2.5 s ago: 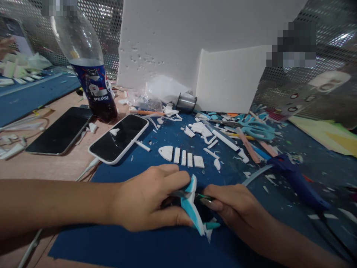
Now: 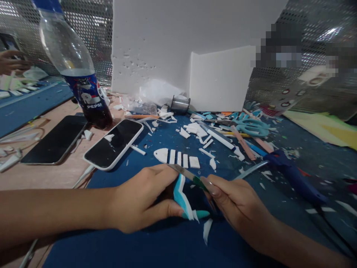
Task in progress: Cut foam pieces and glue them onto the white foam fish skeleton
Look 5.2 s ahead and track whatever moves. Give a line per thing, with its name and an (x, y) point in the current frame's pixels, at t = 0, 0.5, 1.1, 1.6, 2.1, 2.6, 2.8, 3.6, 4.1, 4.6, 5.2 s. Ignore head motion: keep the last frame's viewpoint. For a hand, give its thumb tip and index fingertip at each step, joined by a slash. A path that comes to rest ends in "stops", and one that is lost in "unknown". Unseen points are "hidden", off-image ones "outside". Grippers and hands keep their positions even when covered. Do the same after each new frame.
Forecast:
blue and white foam fish tail: (181, 197) (182, 204) (181, 205) (180, 201) (180, 200) (179, 202) (180, 203) (179, 202) (179, 195) (178, 194) (180, 198)
green-handled craft knife: (198, 182) (196, 186) (197, 192) (202, 189) (198, 185) (197, 187) (196, 188) (195, 192) (216, 173) (210, 176) (199, 181)
left hand: (191, 209)/(185, 197) (194, 212)/(183, 205) (192, 219)/(183, 210) (190, 215)/(181, 203) (188, 215)/(181, 202) (186, 216)/(185, 205) (186, 218)/(185, 206) (187, 213)/(178, 204) (184, 207)/(173, 199) (184, 205)/(175, 195) (187, 211)/(177, 202)
right hand: (205, 184)/(214, 206) (202, 187)/(214, 207) (203, 191)/(216, 212) (209, 190)/(218, 211) (206, 186)/(215, 205) (204, 189)/(216, 208) (204, 190)/(216, 210) (203, 194)/(214, 214) (213, 178)/(209, 182) (210, 179)/(207, 178) (205, 181)/(211, 202)

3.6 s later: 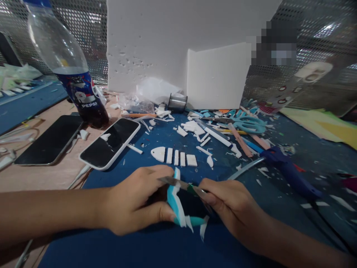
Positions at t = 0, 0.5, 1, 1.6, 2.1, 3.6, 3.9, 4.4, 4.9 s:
blue and white foam fish tail: (175, 199) (175, 193) (175, 191) (176, 196) stops
green-handled craft knife: (192, 190) (212, 171) (206, 174) (196, 179) stops
left hand: (183, 211)/(174, 202) (180, 204)/(169, 197) (180, 203)/(171, 193) (183, 209)/(173, 200) (184, 208)/(172, 201) (184, 212)/(171, 202) (181, 212)/(173, 204) (181, 214)/(175, 206) (184, 214)/(184, 208)
right hand: (200, 191)/(211, 211) (210, 175)/(205, 180) (206, 176)/(204, 176) (201, 179)/(208, 199) (202, 178)/(208, 200) (199, 179)/(210, 203) (199, 180)/(210, 205) (197, 180)/(211, 205) (200, 183)/(210, 205)

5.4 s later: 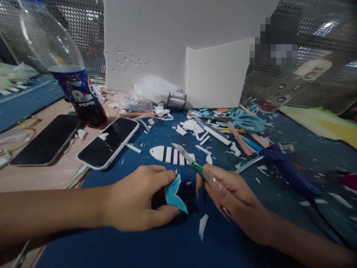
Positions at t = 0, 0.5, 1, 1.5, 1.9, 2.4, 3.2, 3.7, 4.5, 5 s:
blue and white foam fish tail: (173, 196) (181, 211) (182, 215) (180, 211) (176, 195) (174, 195) (174, 197) (174, 197) (175, 197) (174, 191)
green-handled craft knife: (198, 169) (184, 179) (184, 173) (217, 169) (211, 173) (191, 178) (190, 179) (189, 181) (197, 172) (192, 175)
left hand: (174, 205)/(170, 203) (181, 219)/(178, 211) (183, 225)/(176, 210) (184, 226)/(174, 212) (184, 209)/(167, 201) (183, 206)/(172, 202) (187, 209)/(172, 204) (190, 208)/(179, 204) (182, 208)/(174, 201) (181, 202)/(170, 198)
right hand: (201, 177)/(202, 194) (182, 186)/(195, 201) (183, 182)/(194, 198) (191, 184)/(200, 183) (202, 176)/(192, 176) (197, 179)/(209, 197) (195, 181)/(206, 199) (194, 183)/(204, 199) (201, 175)/(211, 196) (197, 178)/(204, 196)

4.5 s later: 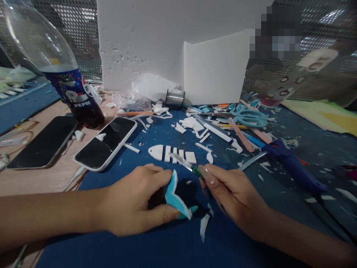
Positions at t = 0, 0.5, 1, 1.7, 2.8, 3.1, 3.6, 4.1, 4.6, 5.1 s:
blue and white foam fish tail: (174, 197) (173, 192) (173, 194) (172, 192) (173, 193) (174, 195) (173, 189) (171, 184) (174, 186) (176, 187)
green-handled craft knife: (197, 171) (192, 174) (188, 180) (189, 180) (186, 187) (191, 180) (192, 174) (197, 170) (205, 178) (205, 176)
left hand: (181, 209)/(174, 202) (180, 203)/(169, 198) (183, 207)/(171, 201) (186, 205)/(168, 202) (179, 206)/(164, 202) (182, 208)/(170, 203) (181, 203)/(175, 196) (177, 188)/(154, 192) (183, 201)/(168, 165) (184, 202)/(175, 173)
right hand: (200, 174)/(211, 195) (196, 177)/(204, 195) (195, 182)/(205, 199) (195, 181)/(206, 199) (192, 190)/(204, 206) (195, 182)/(207, 203) (197, 175)/(205, 196) (195, 181)/(187, 183) (187, 192)/(180, 197) (190, 189)/(196, 199)

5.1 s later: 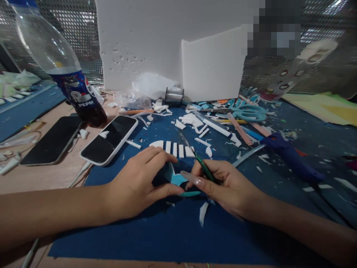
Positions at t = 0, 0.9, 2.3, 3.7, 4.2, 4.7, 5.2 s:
blue and white foam fish tail: (176, 177) (183, 182) (165, 149) (174, 179) (180, 175) (179, 170) (179, 177)
green-handled craft knife: (203, 165) (206, 163) (225, 166) (204, 159) (210, 154) (206, 160) (203, 166)
left hand: (184, 190)/(175, 165) (187, 191)/(195, 179) (158, 142)/(179, 147) (188, 194)/(180, 156) (189, 192)/(177, 167) (184, 180)/(171, 170) (182, 183)/(173, 178)
right hand: (189, 177)/(195, 187) (194, 179)/(197, 194) (203, 167)/(205, 187) (186, 178)/(187, 177) (195, 167)/(194, 171) (192, 169)/(191, 176) (208, 161)/(195, 177)

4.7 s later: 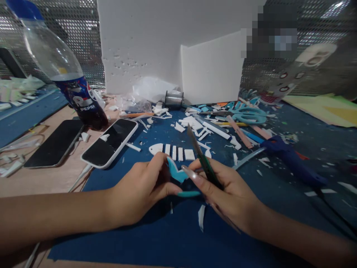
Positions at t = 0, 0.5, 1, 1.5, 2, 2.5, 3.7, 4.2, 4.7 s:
blue and white foam fish tail: (177, 173) (178, 180) (173, 183) (173, 182) (175, 190) (177, 194) (176, 194) (171, 179) (171, 176)
green-handled craft knife: (204, 164) (201, 169) (193, 171) (190, 175) (189, 180) (186, 185) (198, 187) (199, 162) (195, 169)
left hand: (182, 183)/(169, 173) (180, 186)/(172, 181) (181, 192)/(170, 187) (180, 194)/(170, 190) (183, 204)/(172, 196) (183, 208)/(172, 200) (182, 210)/(170, 200) (176, 186)/(161, 189) (180, 186)/(157, 191)
right hand: (190, 172)/(189, 179) (205, 165)/(193, 180) (195, 171)/(198, 186) (194, 173)/(197, 190) (194, 179)/(197, 195) (190, 185)/(197, 203) (195, 181)/(208, 204) (196, 168)/(192, 174) (187, 180)/(183, 184)

